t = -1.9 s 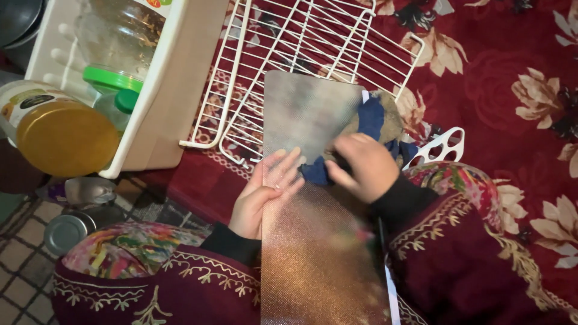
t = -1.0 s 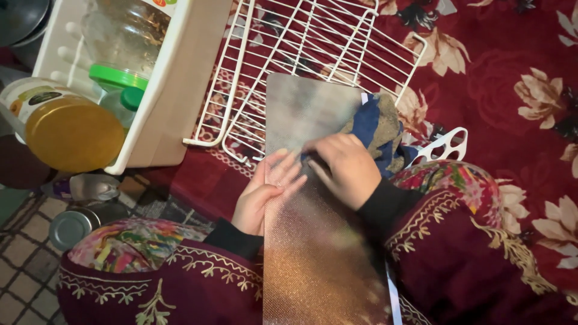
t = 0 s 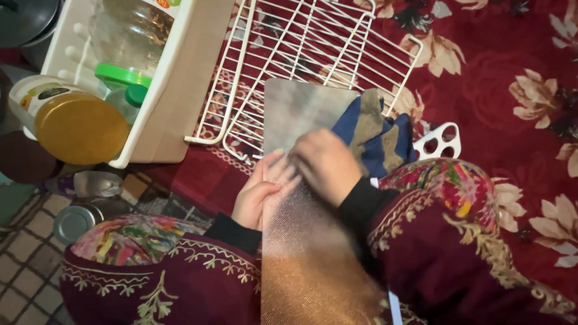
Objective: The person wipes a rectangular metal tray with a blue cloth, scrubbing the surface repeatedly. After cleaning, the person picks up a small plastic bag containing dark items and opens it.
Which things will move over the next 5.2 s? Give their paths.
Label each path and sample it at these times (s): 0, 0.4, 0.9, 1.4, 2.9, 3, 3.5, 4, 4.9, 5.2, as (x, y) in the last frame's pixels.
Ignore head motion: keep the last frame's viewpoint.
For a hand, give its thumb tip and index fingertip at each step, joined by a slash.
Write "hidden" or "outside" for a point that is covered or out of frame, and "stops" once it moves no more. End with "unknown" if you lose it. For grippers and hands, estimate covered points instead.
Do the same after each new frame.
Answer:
translucent rectangular tray with white edge: (322, 217) (323, 216) (323, 217) (323, 218) (310, 180) (318, 182) (327, 187) (307, 182) (404, 163) (532, 198)
blue and tan cloth: (372, 137) (373, 131) (372, 131) (380, 120) (386, 124) (400, 128) (415, 142) (397, 105) (303, 131) (303, 131)
left hand: (281, 188)/(281, 151) (283, 189)/(284, 152) (282, 188)/(281, 151) (282, 189)/(283, 150) (252, 251)/(234, 174) (258, 273)/(241, 188) (266, 320)/(254, 218) (254, 260)/(239, 181) (271, 156)/(279, 170) (310, 160)/(296, 184)
right hand: (294, 159)/(295, 160) (310, 142)/(310, 141) (298, 158)/(300, 156) (321, 136)/(322, 133) (342, 189)/(330, 181) (353, 202)/(341, 196) (372, 230)/(365, 229) (417, 133)/(422, 112) (507, 207)/(482, 203) outside

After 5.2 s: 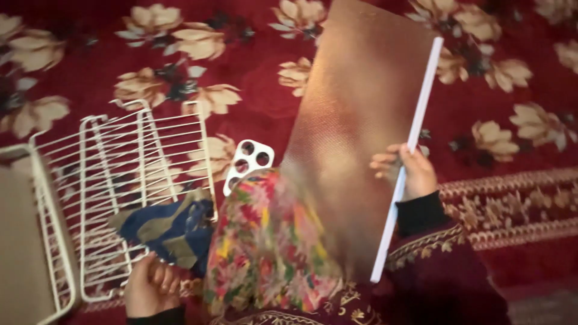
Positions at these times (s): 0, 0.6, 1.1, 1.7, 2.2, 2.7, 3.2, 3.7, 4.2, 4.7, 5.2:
translucent rectangular tray with white edge: (354, 140) (406, 166) (401, 165) (417, 166) stops
small plastic bag with dark items: hidden (292, 180) (292, 180) (292, 180) (292, 180) (295, 182) (292, 135) (116, 251) (141, 272) (153, 269) (154, 264)
right hand: (401, 150)/(391, 152) (444, 178)/(432, 176) (428, 182)/(429, 179) (352, 173)/(349, 162) (306, 187)/(308, 177) (303, 189)/(304, 182) (308, 158)/(311, 153) (153, 270)/(163, 254) (169, 232)/(166, 230) (175, 226)/(175, 227) (173, 220)/(174, 216)

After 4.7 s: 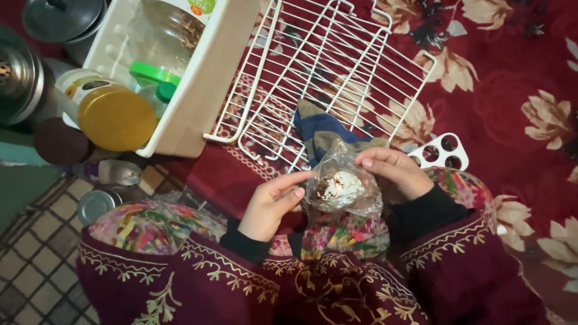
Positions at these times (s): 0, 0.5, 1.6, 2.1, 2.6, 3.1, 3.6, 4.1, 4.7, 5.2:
small plastic bag with dark items: (343, 185) (339, 179) (351, 201) (339, 204) (320, 160) (316, 162) (305, 167) (304, 172) (321, 182) (328, 190)
left hand: (305, 188)/(312, 168) (295, 183)/(302, 167) (314, 199)/(322, 186) (320, 200)/(323, 183) (294, 178)/(296, 160) (298, 179)/(295, 162) (289, 177)/(284, 163) (288, 178)/(284, 165) (302, 179)/(300, 164) (309, 184)/(305, 159)
right hand: (364, 160)/(356, 158) (369, 154)/(366, 149) (355, 159)/(354, 162) (323, 181)/(323, 181) (356, 159)/(350, 170) (334, 175)/(337, 175) (325, 181)/(325, 185) (319, 182)/(322, 184) (340, 160)/(331, 149) (334, 168)/(331, 166)

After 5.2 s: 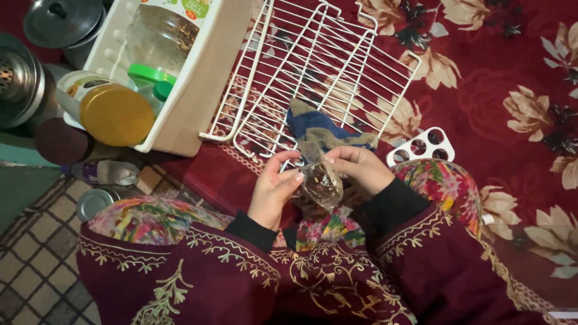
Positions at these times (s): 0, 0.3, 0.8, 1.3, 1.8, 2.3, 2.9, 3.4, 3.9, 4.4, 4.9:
small plastic bag with dark items: (320, 181) (321, 183) (321, 183) (314, 159) (318, 159) (315, 159) (317, 160) (322, 161) (320, 160) (315, 156) (273, 153)
left hand: (302, 176)/(298, 153) (306, 177)/(300, 149) (307, 181)/(303, 152) (298, 173)/(282, 141) (303, 175)/(284, 140) (303, 175)/(283, 142) (301, 174)/(281, 143) (309, 175)/(291, 140) (302, 173)/(287, 143) (293, 171)/(279, 147) (253, 171)/(237, 150)
right hand: (325, 161)/(323, 160) (316, 163)/(316, 167) (314, 171)/(312, 171) (336, 158)/(336, 152) (317, 177)/(324, 161) (312, 180)/(324, 166) (316, 177)/(324, 166) (326, 167)/(328, 159) (364, 134)/(337, 136) (387, 130)/(341, 138) (379, 142)/(338, 144)

